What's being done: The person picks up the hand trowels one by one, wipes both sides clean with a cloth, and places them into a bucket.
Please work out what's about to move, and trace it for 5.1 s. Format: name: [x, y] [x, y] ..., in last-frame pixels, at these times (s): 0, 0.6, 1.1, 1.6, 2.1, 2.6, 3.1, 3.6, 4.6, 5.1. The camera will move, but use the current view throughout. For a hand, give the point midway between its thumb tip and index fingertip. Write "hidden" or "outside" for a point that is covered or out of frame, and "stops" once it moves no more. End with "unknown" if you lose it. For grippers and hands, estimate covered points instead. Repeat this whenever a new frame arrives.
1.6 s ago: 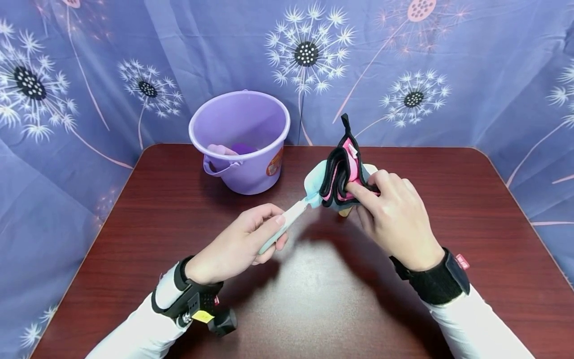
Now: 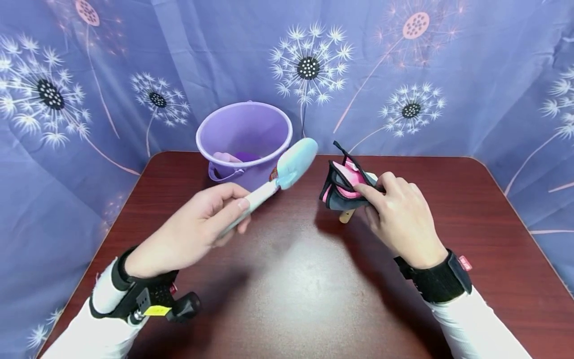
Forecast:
light blue trowel with white handle: [273, 186] [238, 144] [243, 152] hidden hidden hidden hidden hidden hidden hidden
green trowel with wooden handle: [348, 212] [348, 212] [348, 212] [348, 212] [348, 212] [348, 212] [348, 212] [348, 212] [357, 194] [348, 188]
gray and pink cloth: [347, 186] [346, 187] [345, 187] [346, 187] [346, 187] [348, 185] [356, 175] [375, 166] stops
left hand: [252, 211] [228, 155] [235, 149] [245, 148] [247, 154] [263, 145] [297, 172] [320, 195] [354, 205] [342, 198]
right hand: [365, 194] [365, 194] [364, 195] [365, 195] [365, 195] [370, 193] [378, 186] [392, 175] stops

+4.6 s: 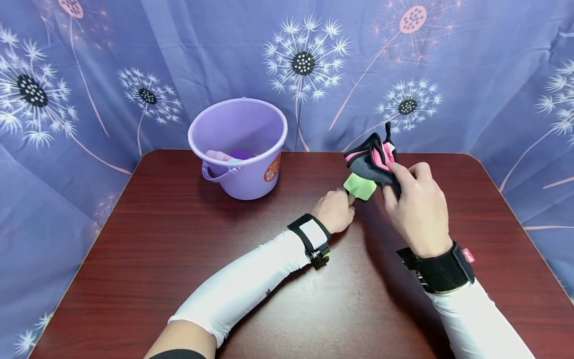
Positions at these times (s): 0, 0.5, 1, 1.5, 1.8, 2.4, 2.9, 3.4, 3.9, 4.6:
green trowel with wooden handle: [353, 193] [344, 187] [323, 193] [295, 203] [275, 206] [273, 217] [284, 218] [286, 211] [283, 209] [277, 206]
gray and pink cloth: [374, 164] [373, 162] [367, 158] [352, 163] [329, 185] [312, 206] [322, 197] [335, 184] [338, 184] [319, 196]
left hand: [350, 203] [338, 196] [315, 202] [293, 210] [285, 213] [289, 227] [292, 231] [291, 225] [290, 222] [287, 217]
right hand: [392, 171] [392, 172] [388, 170] [377, 176] [355, 191] [329, 211] [339, 204] [349, 194] [352, 196] [337, 208]

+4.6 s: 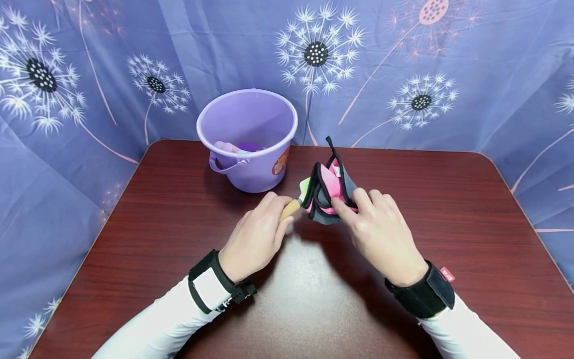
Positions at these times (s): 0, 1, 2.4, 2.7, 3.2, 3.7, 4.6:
green trowel with wooden handle: [300, 201] [299, 216] [307, 202] [304, 202] [300, 200] [298, 202] [298, 213]
gray and pink cloth: [329, 191] [323, 203] [350, 177] [346, 181] [332, 191] [325, 198] [323, 204]
right hand: [348, 205] [341, 206] [362, 187] [360, 191] [351, 200] [342, 204] [342, 208]

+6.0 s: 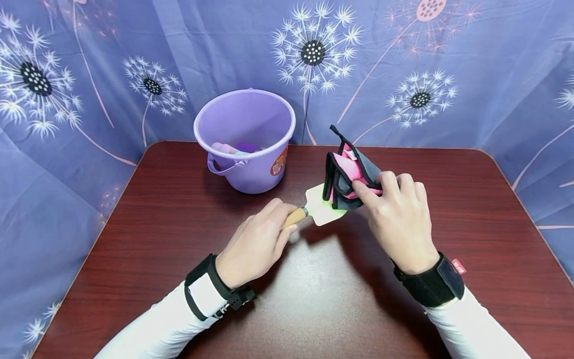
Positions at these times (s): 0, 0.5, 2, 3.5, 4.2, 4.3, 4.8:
green trowel with wooden handle: [309, 209] [306, 204] [296, 200] [308, 214] [307, 208] [306, 207] [302, 202]
gray and pink cloth: [350, 179] [356, 175] [326, 195] [333, 191] [351, 179] stops
left hand: [301, 221] [299, 217] [293, 210] [303, 225] [300, 220] [299, 219] [296, 214]
right hand: [362, 186] [371, 182] [343, 203] [349, 196] [366, 185] stops

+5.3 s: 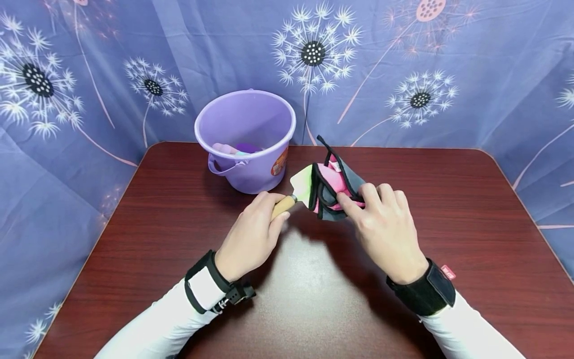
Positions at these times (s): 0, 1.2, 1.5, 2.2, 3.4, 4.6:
green trowel with wooden handle: [296, 197] [284, 208] [291, 206] [305, 210] stops
gray and pink cloth: [335, 188] [319, 201] [317, 204] [338, 184] [362, 167] [339, 182]
left hand: [291, 209] [288, 217] [289, 219] [296, 223] [299, 219] [299, 218]
right hand: [354, 196] [334, 212] [334, 214] [351, 193] [378, 179] [352, 194]

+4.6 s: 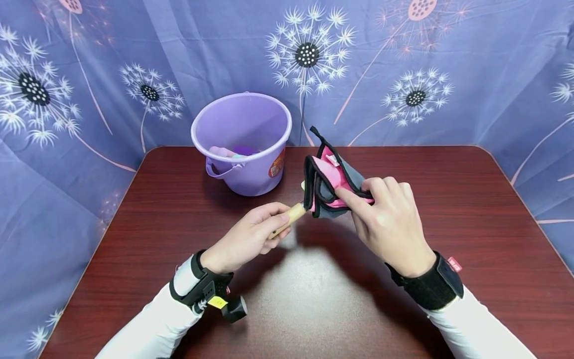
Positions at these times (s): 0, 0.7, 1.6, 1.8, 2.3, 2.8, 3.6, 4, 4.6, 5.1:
green trowel with wooden handle: [303, 207] [295, 206] [300, 199] [302, 200] [305, 204] [310, 210] [312, 216] stops
gray and pink cloth: [335, 182] [328, 191] [350, 175] [352, 174] [355, 173] [351, 174] [338, 183] [335, 186] [333, 188] [350, 173]
left hand: [296, 219] [289, 217] [290, 215] [290, 216] [294, 219] [298, 225] [304, 228] stops
right hand: [347, 194] [344, 199] [368, 179] [368, 178] [367, 180] [366, 185] [353, 193] [349, 196] [353, 192] [368, 180]

